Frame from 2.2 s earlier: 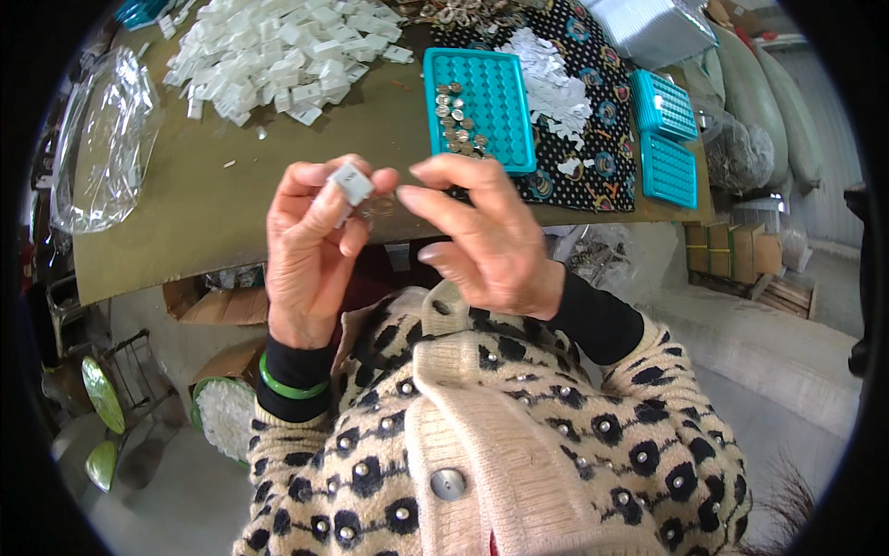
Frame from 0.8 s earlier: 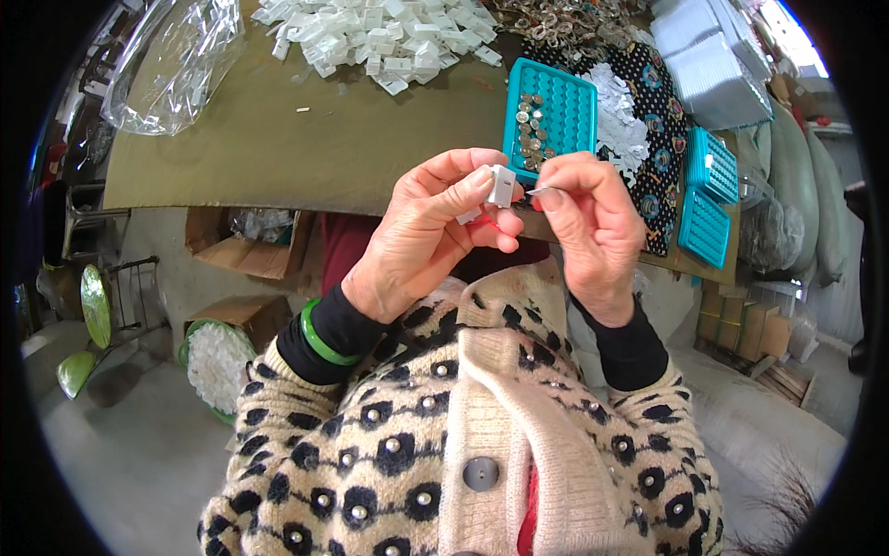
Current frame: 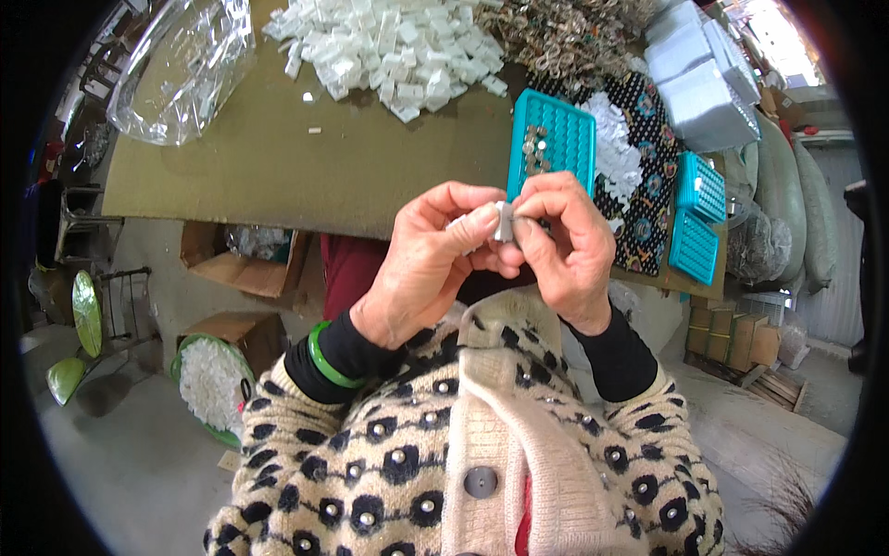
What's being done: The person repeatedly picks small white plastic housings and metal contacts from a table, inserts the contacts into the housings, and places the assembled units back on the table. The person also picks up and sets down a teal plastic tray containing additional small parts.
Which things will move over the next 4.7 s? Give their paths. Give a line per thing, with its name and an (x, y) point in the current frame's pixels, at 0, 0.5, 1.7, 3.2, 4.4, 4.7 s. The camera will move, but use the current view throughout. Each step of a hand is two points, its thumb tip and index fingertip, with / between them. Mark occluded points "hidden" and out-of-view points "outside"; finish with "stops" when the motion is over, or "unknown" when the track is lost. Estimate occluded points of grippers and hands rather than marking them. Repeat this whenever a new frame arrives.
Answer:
white plastic housing with LED wire: (503, 221) (503, 227) (477, 210) (417, 251) (402, 165) (399, 147)
white hinged plastic housing: (406, 111) (406, 111) (406, 111) (406, 111) (419, 98) (463, 128)
coiled LED wire with metal contact: hidden hidden (582, 49) (465, 237) (496, 167) (497, 156)
left hand: (485, 207)/(497, 200) (490, 213)/(495, 205) (477, 188)/(487, 184) (435, 211)/(432, 231) (413, 78)/(407, 69) (436, 137)/(443, 125)
right hand: (522, 220)/(528, 216) (520, 227)/(527, 224) (595, 25)/(581, 26) (480, 215)/(487, 214) (496, 149)/(494, 136) (500, 119)/(494, 111)

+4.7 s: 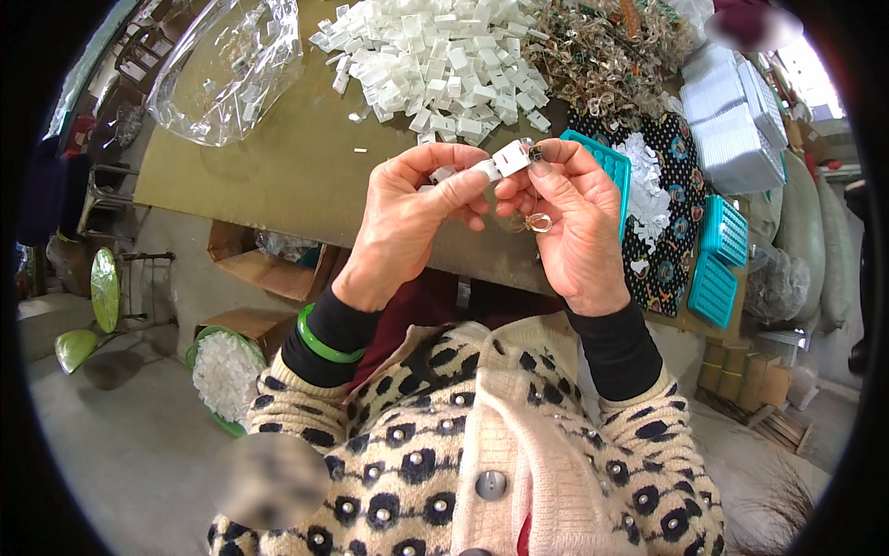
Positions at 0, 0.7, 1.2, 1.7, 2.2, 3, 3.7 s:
white plastic housing with LED wire: (442, 177) (450, 205) (458, 211) (460, 206) (460, 210) (454, 239) (448, 213)
white hinged plastic housing: (501, 163) (490, 184) (497, 191) (499, 184) (502, 193) (472, 195) (476, 196)
coiled LED wire with metal contact: (532, 195) (511, 203) (510, 209) (509, 206) (515, 214) (499, 221) (511, 239)
left hand: (477, 171)/(484, 159) (476, 206)/(487, 175) (488, 221)/(486, 189) (495, 211)/(488, 194) (500, 207)/(485, 197) (475, 206)/(474, 197) (482, 207)/(472, 186)
right hand: (538, 160)/(532, 151) (521, 202)/(523, 197) (521, 214)/(519, 208) (527, 221)/(525, 213) (527, 222)/(535, 220) (502, 221)/(509, 224) (508, 244)/(521, 242)

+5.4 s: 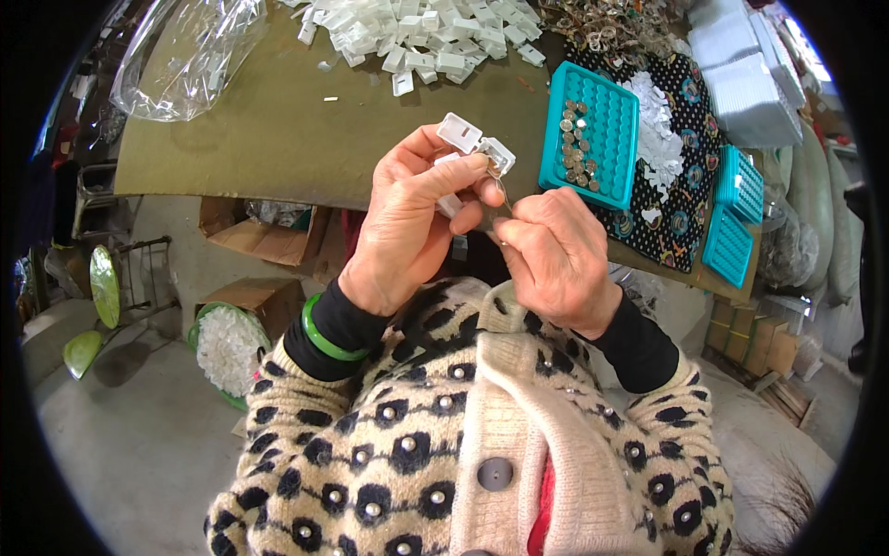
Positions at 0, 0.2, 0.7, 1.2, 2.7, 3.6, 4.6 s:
white plastic housing with LED wire: (447, 203) (445, 203) (441, 174) (451, 216) (437, 177) (466, 188) (457, 157)
white hinged plastic housing: (476, 145) (471, 143) (482, 153) (482, 150) (492, 146) (507, 171) (511, 129)
coiled LED wire with metal contact: (503, 202) (496, 229) (506, 240) (510, 227) (508, 198) (514, 234) (505, 200)
left hand: (480, 159)/(470, 143) (475, 158)/(465, 141) (486, 169)/(470, 148) (482, 166)/(473, 147) (481, 161)/(481, 141) (501, 187)/(504, 169) (501, 156)/(504, 125)
right hand: (501, 235)/(507, 230) (527, 208)/(523, 196) (507, 202)/(508, 217) (516, 200)/(527, 198) (521, 190)/(520, 182) (581, 108)/(583, 104) (579, 110)/(583, 108)

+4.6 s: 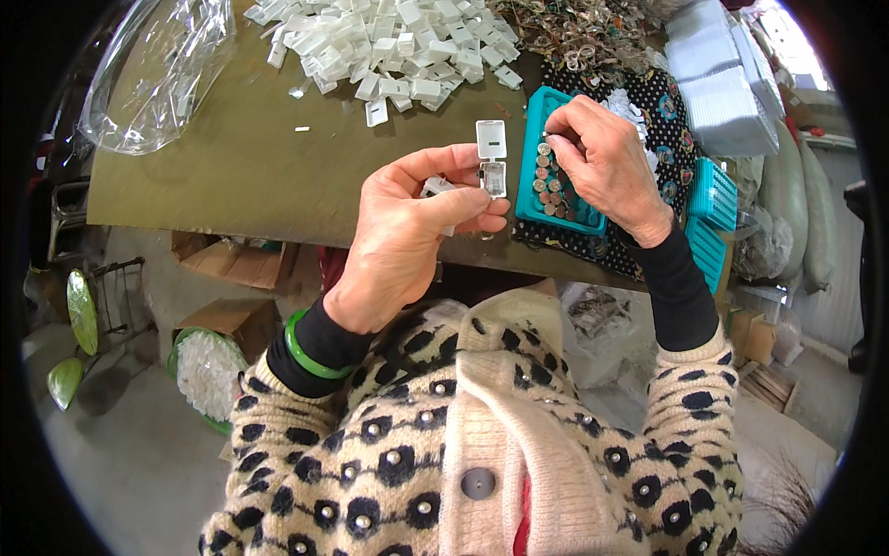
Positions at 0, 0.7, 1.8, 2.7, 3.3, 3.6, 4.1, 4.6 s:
white plastic housing with LED wire: (438, 189) (456, 195) (449, 236) (443, 241) (447, 218) (458, 259) (462, 264) (464, 269)
white hinged plastic housing: (492, 160) (516, 170) (497, 153) (495, 169) (505, 186) (514, 192) (514, 207) (491, 223)
coiled LED wire with metal contact: (486, 232) hidden (502, 230) (496, 238) (504, 258) (507, 268) (518, 271) (512, 267)
silver button cell battery: (546, 138) (522, 183) (500, 169) hidden hidden (510, 204) hidden hidden
silver button cell battery: hidden hidden (543, 146) (495, 186) (505, 205) (509, 215) hidden hidden
left hand: (482, 189)/(484, 154) (508, 202)/(506, 166) (476, 176)/(491, 146) (473, 188)/(482, 165) (492, 210)/(491, 188) (490, 201)/(496, 181) (492, 210)/(495, 190) (466, 197)/(474, 212)
right hand: (558, 135)/(562, 133) (538, 194)/(545, 178) (547, 148)/(554, 143) (502, 186)/(508, 175) (514, 184)/(501, 124) (537, 178)/(535, 150) (526, 198)/(531, 184) (478, 221)/(489, 192)

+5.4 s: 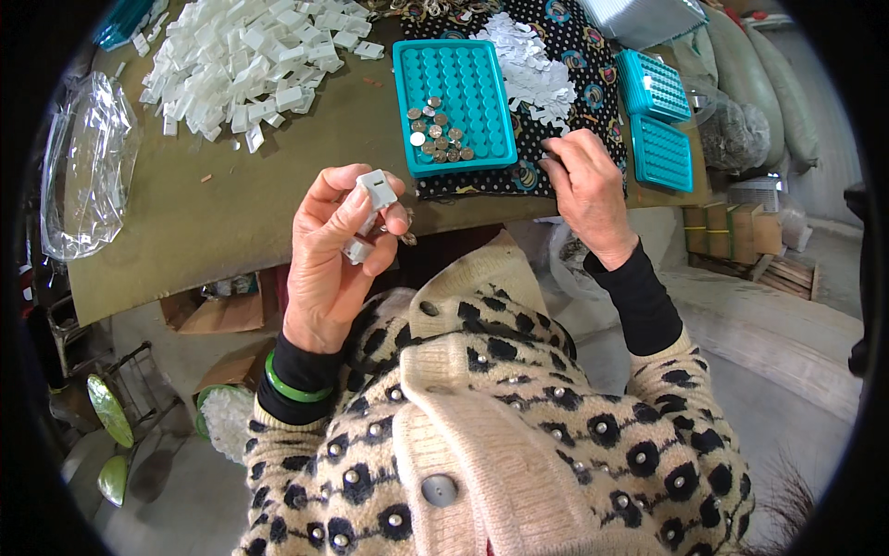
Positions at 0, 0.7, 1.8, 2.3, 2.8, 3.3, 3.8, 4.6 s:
white plastic housing with LED wire: (357, 250) (375, 244) (364, 259) (353, 261) (360, 252) (354, 256) (331, 255) (349, 252)
white hinged plastic housing: (376, 189) (398, 188) (391, 196) (380, 198) (385, 199) (379, 212) (340, 220) (365, 227)
coiled LED wire with metal contact: (404, 234) (419, 232) hidden (377, 240) hidden hidden hidden hidden
coiled LED wire with metal contact: hidden hidden hidden hidden hidden hidden (388, 7) outside
small white pull tab: (547, 153) (576, 136) (407, 187) (397, 185) (392, 187) hidden hidden hidden
left hand: (354, 190)/(361, 174) (378, 189)/(382, 173) (365, 192)/(381, 172) (355, 196)/(367, 178) (367, 194)/(377, 180) (369, 198)/(373, 189) (337, 190)/(348, 186) (367, 183)/(376, 164)
right hand: (551, 161)/(551, 148) (581, 137)/(576, 129) (415, 182)/(423, 175) (405, 182)/(410, 174) (411, 185)/(401, 183) (403, 186)/(402, 174) outside outside

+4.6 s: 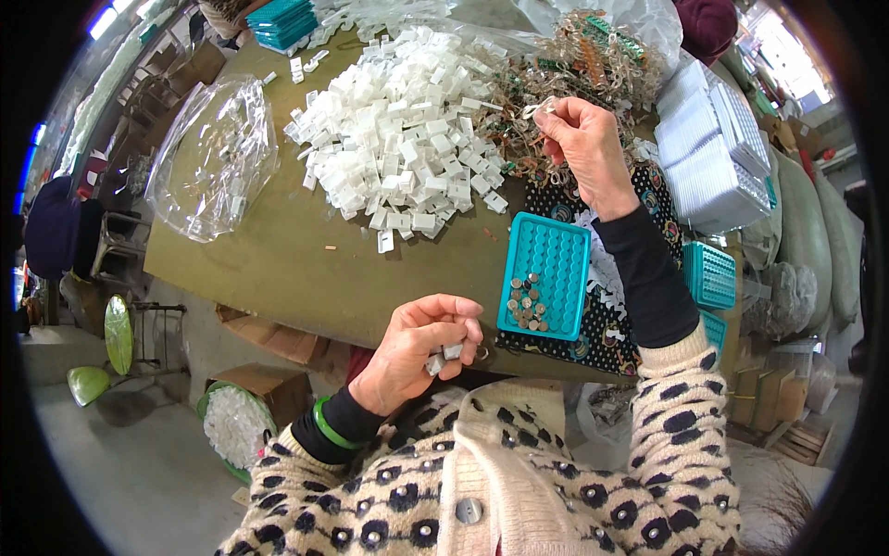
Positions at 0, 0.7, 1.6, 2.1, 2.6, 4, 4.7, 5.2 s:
white plastic housing with LED wire: (435, 364) hidden (405, 364) (386, 354) hidden (416, 355) hidden hidden
white hinged plastic housing: (453, 350) (424, 284) (415, 343) (393, 334) hidden (419, 310) (409, 314) (399, 314)
white hinged plastic housing: (385, 240) (385, 240) (385, 240) (385, 240) hidden (450, 288) (439, 292) (423, 287)
coiled LED wire with metal contact: (539, 110) (485, 257) (444, 307) (416, 289) (431, 219) (476, 297) (463, 307) (452, 302)
left hand: (466, 320)/(477, 306) (463, 266)/(462, 251) (427, 307)/(429, 312) (406, 296)/(414, 292) (420, 242)/(412, 230) (450, 309)/(446, 285) (449, 307)/(438, 295) (433, 305)/(421, 294)
right hand: (532, 112)/(535, 121) (506, 283)/(494, 232) (462, 309)/(463, 309) (436, 291)/(429, 283) (434, 200)/(433, 202) (486, 305)/(486, 302) (477, 314)/(477, 311) (462, 306)/(461, 302)

